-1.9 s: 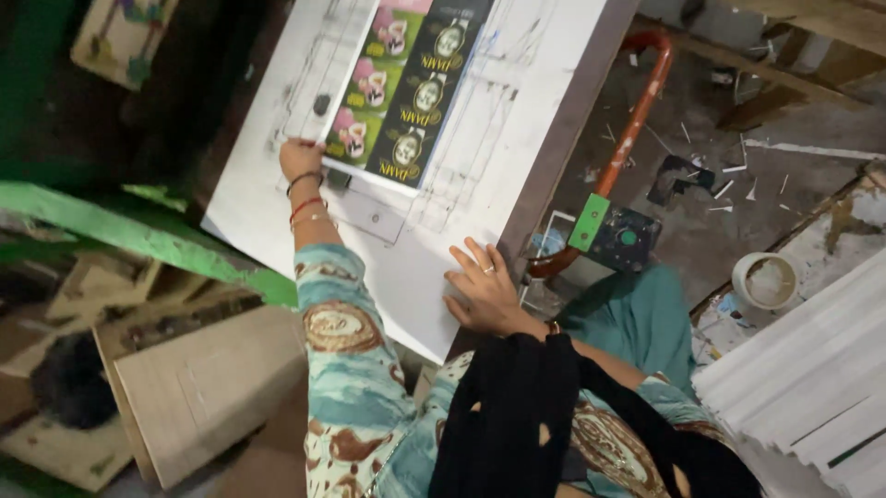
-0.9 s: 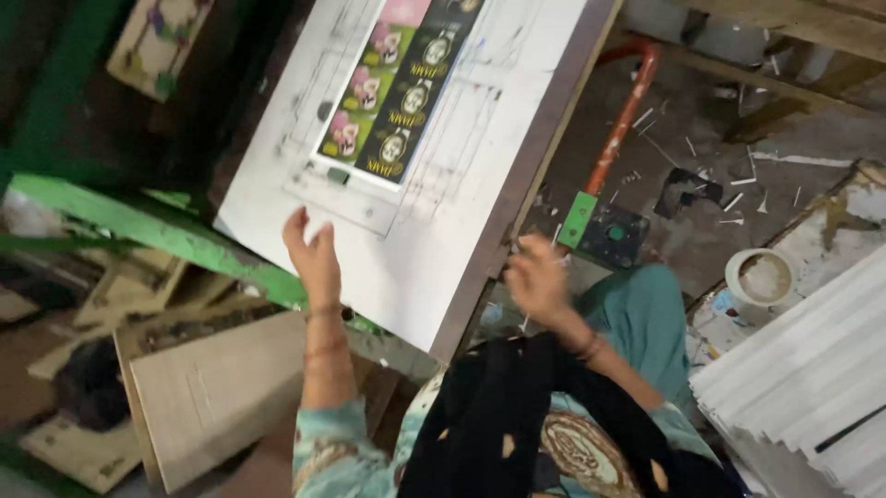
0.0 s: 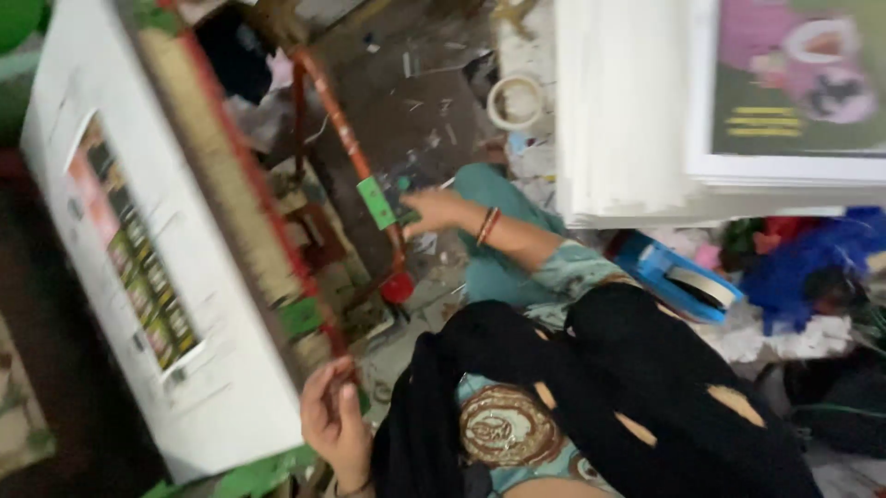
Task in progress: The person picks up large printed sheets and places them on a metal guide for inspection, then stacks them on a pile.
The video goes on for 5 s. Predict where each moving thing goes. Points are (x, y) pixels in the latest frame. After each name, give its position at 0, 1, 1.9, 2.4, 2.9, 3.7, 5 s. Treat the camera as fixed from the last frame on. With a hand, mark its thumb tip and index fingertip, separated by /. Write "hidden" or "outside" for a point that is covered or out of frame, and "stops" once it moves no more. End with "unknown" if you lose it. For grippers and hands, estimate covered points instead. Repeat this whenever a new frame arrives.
printed pink, green and black sheet: (796, 76) (850, 22) (346, 157) (71, 413) outside (163, 245) (166, 295)
left hand: (347, 387)/(331, 369) (417, 355)/(408, 336) (397, 288)/(378, 251) (281, 402)/(265, 396) (303, 399)/(297, 401) (218, 342)/(229, 347) (235, 397)/(191, 429)
right hand: (408, 237)/(402, 198) (733, 163)/(710, 118) (432, 370)/(404, 363) (324, 300)/(314, 285) (316, 349)/(308, 343) (317, 302)/(304, 254) (339, 306)/(328, 296)

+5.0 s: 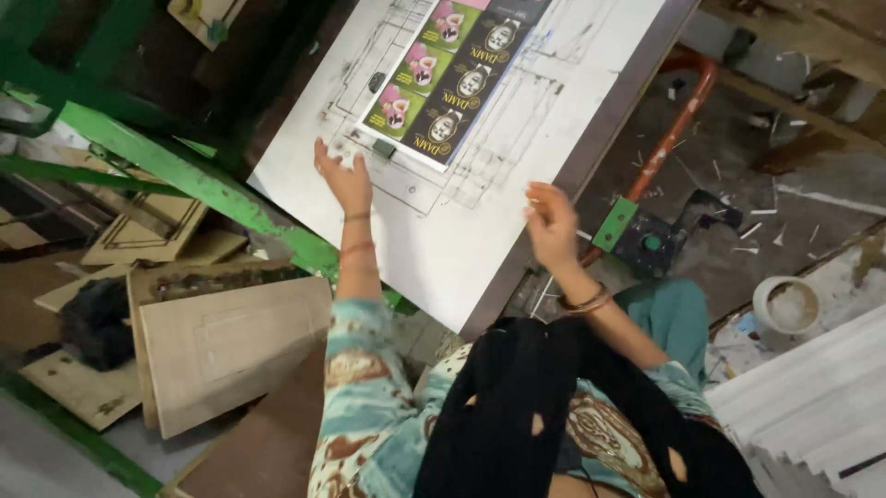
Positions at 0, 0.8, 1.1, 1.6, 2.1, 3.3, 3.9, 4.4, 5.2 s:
printed pink, green and black sheet: outside outside outside outside outside outside (340, 122) (320, 87) (284, 99)
left hand: (360, 157)/(315, 138) (535, 297)/(542, 272) (586, 328)/(597, 315) (600, 325)/(615, 312) (594, 328)/(606, 315) (747, 305)/(760, 246) (412, 236)/(396, 222) (398, 226)/(390, 220) (389, 229)/(388, 236)
right hand: (526, 210)/(529, 194) (620, 237)/(644, 225) (630, 271)/(640, 250) outside outside (681, 445)/(695, 441) (527, 236)/(532, 220) (519, 243)/(524, 230) (508, 239)/(510, 226)

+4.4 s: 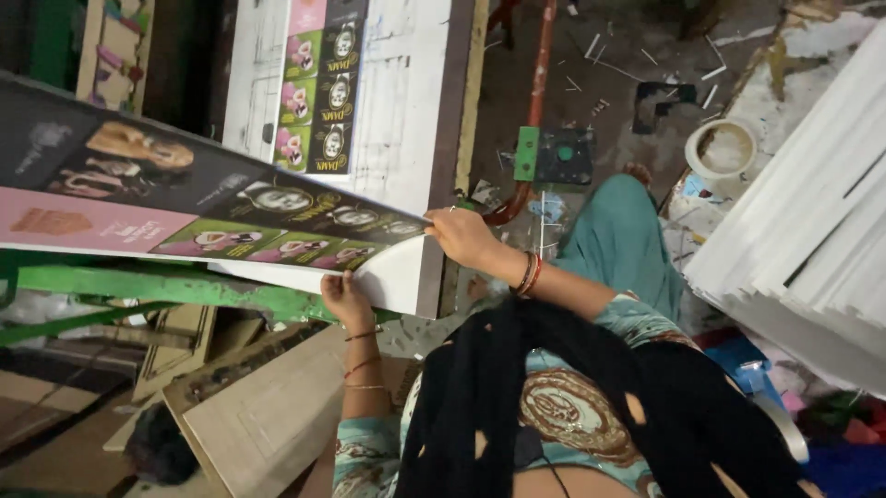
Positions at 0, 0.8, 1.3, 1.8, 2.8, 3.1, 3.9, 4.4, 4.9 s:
printed pink, green and black sheet: (187, 201) (153, 228) (347, 62) (335, 97) (312, 88) stops
left hand: (349, 270)/(339, 269) (337, 278)/(339, 284) (295, 166)/(295, 168) (284, 190)/(278, 194) (303, 253)/(242, 252) (411, 224)/(345, 202) (545, 285)/(548, 274) (575, 292)/(581, 281) (572, 293)/(576, 282)
right hand: (427, 230)/(426, 216) (406, 233)/(405, 221) (407, 237)/(399, 199) (416, 234)/(417, 219) (539, 198)/(548, 162) (562, 185)/(571, 148) outside outside outside

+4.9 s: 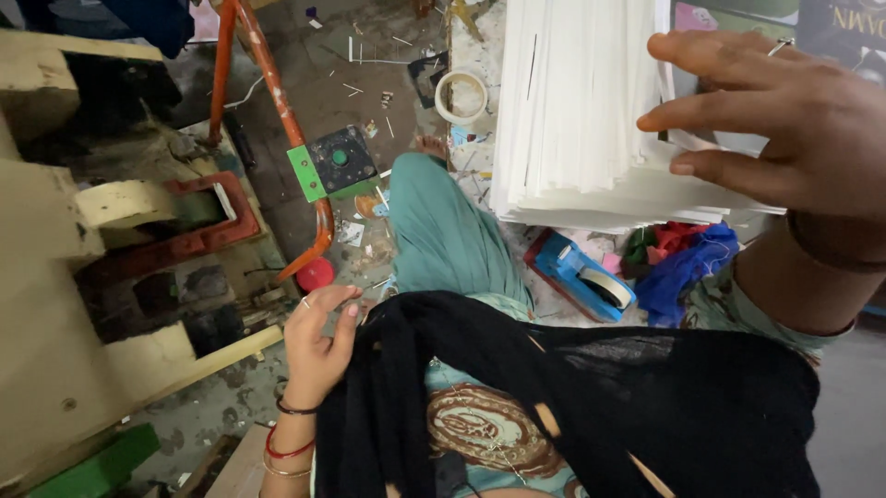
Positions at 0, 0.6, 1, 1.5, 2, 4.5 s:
printed pink, green and black sheet: (789, 41) (792, 36) (780, 36) (780, 38) (802, 38) (138, 235)
left hand: (352, 303)/(349, 291) (351, 301)/(349, 289) (349, 304)/(347, 289) (397, 297)/(404, 274) (705, 165)/(667, 143) (112, 344)/(116, 344)
right hand: (680, 171)/(660, 124) (676, 165)/(650, 131) (685, 159)/(664, 123) (705, 147)/(683, 108) (684, 164)/(665, 112) (507, 158)/(501, 147)

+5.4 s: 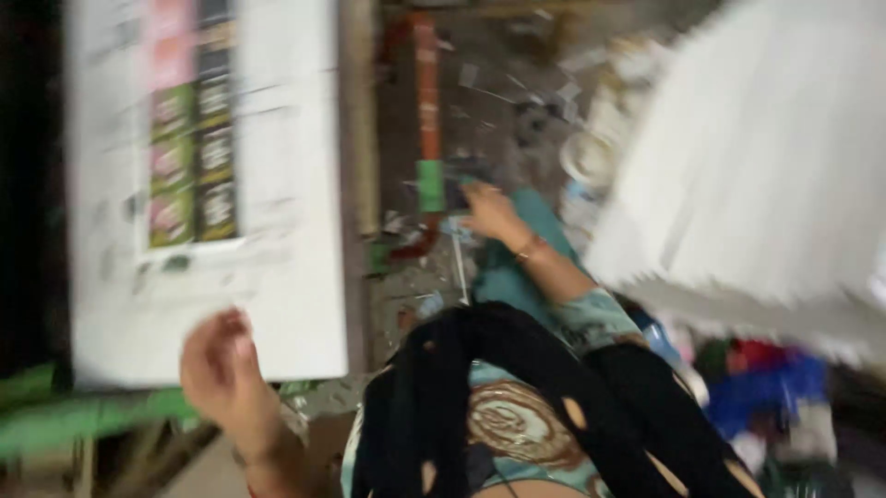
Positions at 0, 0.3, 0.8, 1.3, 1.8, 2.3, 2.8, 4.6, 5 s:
printed pink, green and black sheet: hidden outside outside outside outside outside outside (226, 172) (238, 183)
left hand: (243, 337)/(221, 318) (400, 366)/(393, 334) (449, 361)/(450, 327) (445, 354)/(445, 324) (608, 327)/(631, 276) (743, 250)/(761, 245) (729, 233)/(758, 227) (177, 271)/(170, 275) (169, 273)/(169, 274)
right hand: (462, 223)/(464, 185) (570, 335)/(534, 299) (834, 280)/(841, 199) (846, 273)/(845, 215) (875, 256)/(879, 231) (755, 287)/(775, 229) (763, 246)/(786, 195) unknown

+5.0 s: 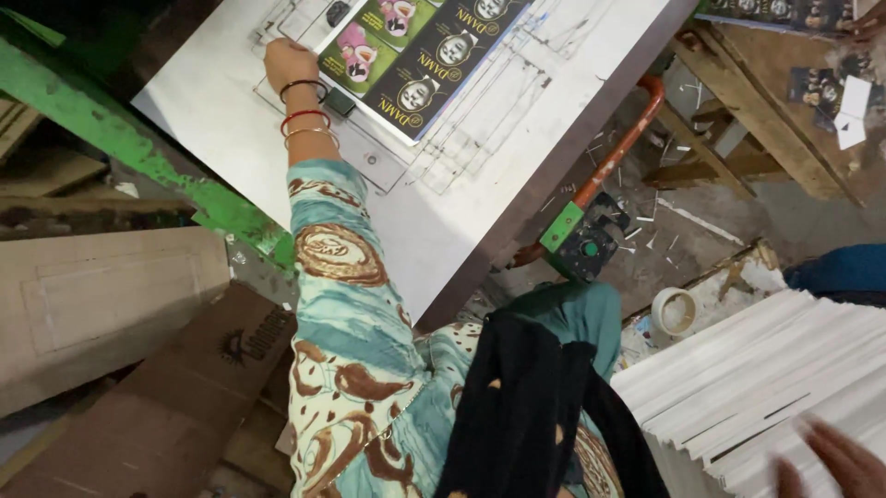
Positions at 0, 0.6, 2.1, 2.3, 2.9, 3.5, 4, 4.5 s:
printed pink, green and black sheet: (429, 41) outside stops
printed pink, green and black sheet: hidden hidden outside outside outside (710, 278) (766, 245) (499, 19)
left hand: (305, 49)/(303, 50) (292, 86)/(266, 59) (527, 384)/(549, 362) (524, 381)/(549, 360) (749, 425)/(763, 381) (527, 310)/(531, 295) (523, 251)/(527, 226) (361, 115)/(365, 104)
right hand: (757, 429)/(777, 405) (546, 264)/(572, 234) outside outside outside (669, 373)/(701, 373) (667, 317)/(677, 321) (493, 163)/(525, 139)

